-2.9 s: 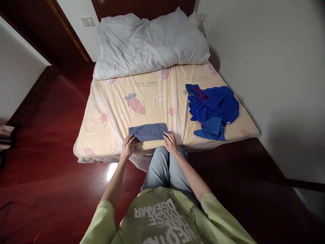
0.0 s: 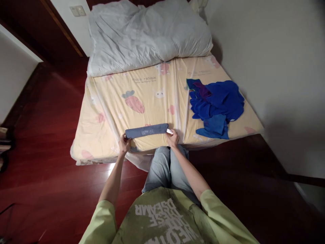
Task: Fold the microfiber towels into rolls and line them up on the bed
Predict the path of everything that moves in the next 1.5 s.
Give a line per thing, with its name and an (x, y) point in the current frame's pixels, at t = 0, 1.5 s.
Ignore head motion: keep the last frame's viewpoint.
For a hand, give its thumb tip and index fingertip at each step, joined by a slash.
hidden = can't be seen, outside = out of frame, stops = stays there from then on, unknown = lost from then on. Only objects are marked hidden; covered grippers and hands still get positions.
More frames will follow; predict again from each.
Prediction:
left hand: (130, 138)/(127, 133) (137, 136)/(136, 128)
right hand: (166, 133)/(169, 130) (162, 134)/(159, 125)

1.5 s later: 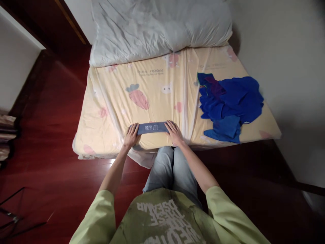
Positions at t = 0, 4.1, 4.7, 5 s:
grey-blue towel with HAPPY LIFE lettering: (152, 127) (82, 138) stops
long royal blue microfiber towel: hidden (200, 128) (170, 160) (167, 161)
right hand: (166, 133)/(164, 124) (181, 137)/(177, 135) (160, 192)/(156, 182) (164, 185)/(161, 177)

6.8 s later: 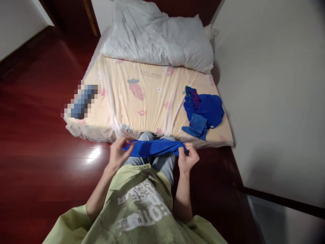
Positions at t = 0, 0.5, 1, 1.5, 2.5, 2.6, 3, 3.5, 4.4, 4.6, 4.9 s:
long royal blue microfiber towel: (154, 147) (148, 156) (142, 151) (142, 150) (124, 156) (123, 156) (121, 142) (140, 132) (146, 120) (145, 120) (140, 125)
left hand: (135, 143)/(134, 141) (153, 152)/(152, 150) (149, 159)/(152, 154) (116, 148)/(121, 141) (77, 142)/(74, 143) (75, 140)/(74, 142) (55, 116)/(55, 115) (71, 103)/(70, 103) (63, 93)/(63, 92) (62, 91)/(61, 91) (40, 104)/(41, 99)
right hand: (181, 145)/(182, 153) (150, 155)/(160, 164) (146, 157)/(158, 166) (152, 152)/(162, 161) (161, 172)/(166, 170) (162, 176)/(163, 172) (177, 155)/(178, 155) (185, 145)/(188, 144) (208, 121)/(206, 120) (210, 120)/(208, 120) (215, 129)/(212, 128)

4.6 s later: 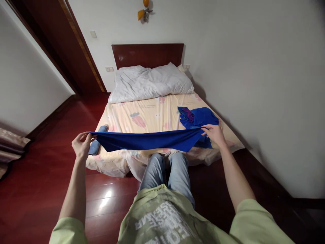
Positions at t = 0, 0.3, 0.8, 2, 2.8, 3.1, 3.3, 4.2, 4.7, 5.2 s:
long royal blue microfiber towel: (150, 140) (146, 144) (147, 153) (146, 140) (149, 142) (150, 141) (150, 141) (143, 141) stops
left hand: (92, 133)/(91, 134) (81, 144)/(80, 141) (92, 139)/(91, 139) (109, 155)/(110, 152) (114, 133)/(116, 133) (115, 131)/(115, 129) (126, 131)/(124, 128) (126, 141)/(123, 137) stops
right hand: (200, 127)/(200, 128) (205, 133)/(205, 134) (190, 122)/(192, 123) (180, 142)/(180, 143) (159, 139)/(161, 135) (159, 139)/(161, 135) (159, 139)/(161, 135) (159, 139)/(161, 134) (157, 134)/(159, 130) (152, 129)/(156, 126)

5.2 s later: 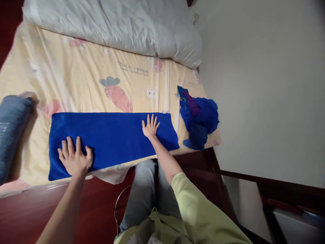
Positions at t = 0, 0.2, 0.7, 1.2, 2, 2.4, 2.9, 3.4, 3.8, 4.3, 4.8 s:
long royal blue microfiber towel: (119, 139) (119, 139) (119, 139) (119, 139) (119, 139) (119, 139) (119, 139) (119, 139) (119, 139) (128, 137) (131, 135)
left hand: (90, 148)/(80, 136) (91, 148)/(80, 135) (89, 149)/(80, 136) (95, 147)/(84, 138) (147, 189)/(147, 186) (145, 173)/(145, 168) (142, 172)/(142, 167) (141, 163)/(143, 159) (140, 160)/(142, 158) stops
right hand: (144, 121)/(149, 115) (151, 116)/(157, 112) (161, 114)/(164, 108) (169, 140)/(170, 132) (173, 190)/(172, 178) (175, 190)/(175, 178) (175, 190)/(175, 179) (174, 163)/(168, 161) (137, 115)/(135, 115) (129, 118)/(130, 116) (129, 113)/(130, 109)

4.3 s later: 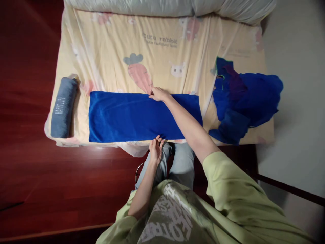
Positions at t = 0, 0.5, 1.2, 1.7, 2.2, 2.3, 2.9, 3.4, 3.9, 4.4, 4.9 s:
long royal blue microfiber towel: (146, 117) (148, 116) (155, 116) (141, 108) (186, 156) (189, 162) (192, 227) (171, 156) (162, 92) (153, 114) (153, 114)
left hand: (155, 138)/(156, 139) (154, 139)/(156, 140) (127, 147)/(132, 150) unknown
right hand: (147, 98)/(149, 95) (147, 92)/(148, 88) (178, 69)/(182, 65) unknown

